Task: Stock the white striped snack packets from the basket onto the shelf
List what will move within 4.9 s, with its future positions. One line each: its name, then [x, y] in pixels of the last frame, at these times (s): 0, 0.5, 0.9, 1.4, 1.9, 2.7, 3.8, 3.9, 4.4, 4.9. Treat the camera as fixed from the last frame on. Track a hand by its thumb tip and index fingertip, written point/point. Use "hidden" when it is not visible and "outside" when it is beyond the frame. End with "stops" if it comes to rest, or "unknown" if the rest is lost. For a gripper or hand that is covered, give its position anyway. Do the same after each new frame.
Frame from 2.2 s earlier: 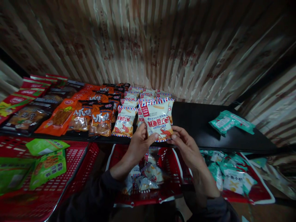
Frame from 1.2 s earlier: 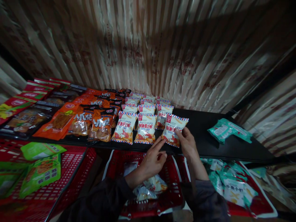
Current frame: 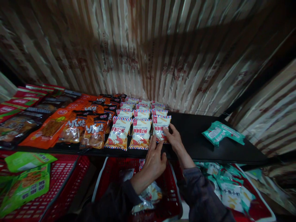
white striped snack packet: [153, 192] [153, 192] [153, 192] [153, 192] [153, 192] [153, 192] [153, 192] [153, 192] [145, 192] [146, 189]
left hand: [162, 154]/[163, 140] [162, 151]/[162, 138] [162, 152]/[163, 139] [163, 152]/[164, 141] [163, 154]/[165, 144] [162, 147]/[163, 136] [162, 152]/[165, 144] [161, 156]/[164, 149] [143, 190]/[148, 177] [144, 181]/[146, 182]

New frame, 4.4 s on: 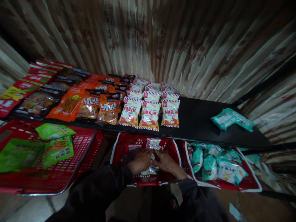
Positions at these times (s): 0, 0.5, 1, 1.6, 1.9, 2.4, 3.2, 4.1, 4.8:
white striped snack packet: [152, 162] [153, 159] [163, 138] [156, 125] [157, 125] [151, 126] [156, 124] [154, 116] [154, 116]
left hand: [149, 160]/[154, 151] [151, 154]/[152, 154] [157, 126]/[160, 126] [152, 112]/[153, 112] [149, 114]/[148, 112] [146, 114]/[144, 114] [140, 105]/[138, 109] [140, 107]/[136, 110] [136, 102]/[136, 105]
right hand: [153, 161]/[151, 153] [156, 162]/[151, 153] [169, 135]/[162, 128] [160, 133]/[161, 121] [162, 135]/[163, 126] [165, 133]/[164, 127] [174, 127]/[175, 131] [160, 132]/[158, 134] [160, 133]/[158, 132]

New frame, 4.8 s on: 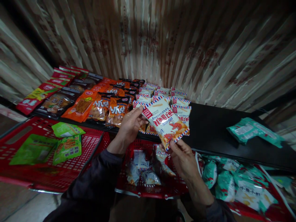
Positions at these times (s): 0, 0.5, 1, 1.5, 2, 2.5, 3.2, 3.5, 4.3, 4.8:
white striped snack packet: [164, 122] [163, 122] [165, 123] [163, 128] [155, 123] [159, 124] [158, 131] [165, 129] [164, 124] [166, 129]
left hand: [145, 107]/[145, 110] [152, 112]/[151, 114] [154, 113]/[150, 111] [147, 108]/[156, 110] [140, 106]/[146, 106] [146, 108]/[149, 109] [150, 114]/[149, 117] [153, 116]/[152, 119] [154, 115]/[155, 116] [156, 113]/[159, 119]
right hand: [170, 141]/[167, 140] [171, 139]/[170, 135] [171, 145]/[172, 143] [170, 149]/[162, 147] [170, 146]/[166, 141] [176, 136]/[177, 135] [180, 136]/[182, 135] [188, 134]/[189, 135] [163, 151]/[172, 131] [165, 149]/[171, 132]

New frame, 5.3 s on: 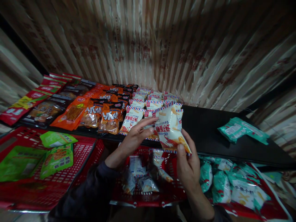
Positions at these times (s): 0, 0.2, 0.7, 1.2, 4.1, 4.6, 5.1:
white striped snack packet: [170, 128] [168, 130] [167, 137] [175, 136] hidden hidden hidden
left hand: [155, 128]/[157, 120] [158, 130]/[158, 118] [160, 137]/[163, 125] [170, 148]/[168, 128] unknown
right hand: [178, 145]/[181, 131] [179, 140]/[176, 131] [175, 140]/[171, 135] [183, 138]/[177, 135] [181, 91]/[177, 94] [176, 91]/[172, 94] unknown

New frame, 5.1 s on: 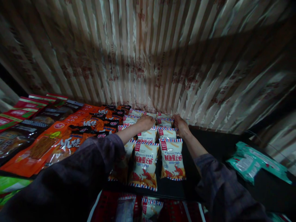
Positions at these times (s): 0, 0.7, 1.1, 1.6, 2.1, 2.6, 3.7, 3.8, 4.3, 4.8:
white striped snack packet: [172, 158] [172, 158] [172, 158] [173, 162] [172, 160] [170, 160] [172, 165] stops
left hand: [154, 120]/[153, 122] [170, 160]/[168, 142] [165, 157]/[162, 140] [177, 196]/[184, 177] [165, 185]/[173, 172] [165, 189]/[175, 173] [160, 164]/[159, 147] [162, 166]/[163, 150] outside outside/[145, 207]

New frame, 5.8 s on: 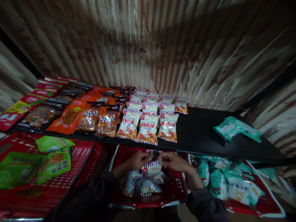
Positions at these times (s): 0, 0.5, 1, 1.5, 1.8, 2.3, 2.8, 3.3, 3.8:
white striped snack packet: [153, 168] [164, 155] [159, 136] [153, 128] [148, 133] [155, 129] [156, 133] [160, 126] [156, 127]
left hand: [151, 157]/[149, 164] [164, 138]/[164, 142] [149, 123]/[152, 126] [137, 116]/[141, 116] [139, 119]/[138, 119] [141, 119]/[137, 118] [141, 119]/[138, 121] [146, 119]/[143, 123] [144, 118]/[141, 123]
right hand: [158, 163]/[159, 164] [177, 140]/[175, 140] [176, 136]/[172, 129] [161, 140]/[162, 143] [159, 146]/[159, 147] [169, 138]/[170, 142] [173, 140]/[173, 142] [175, 136]/[175, 140] [159, 144]/[159, 145]

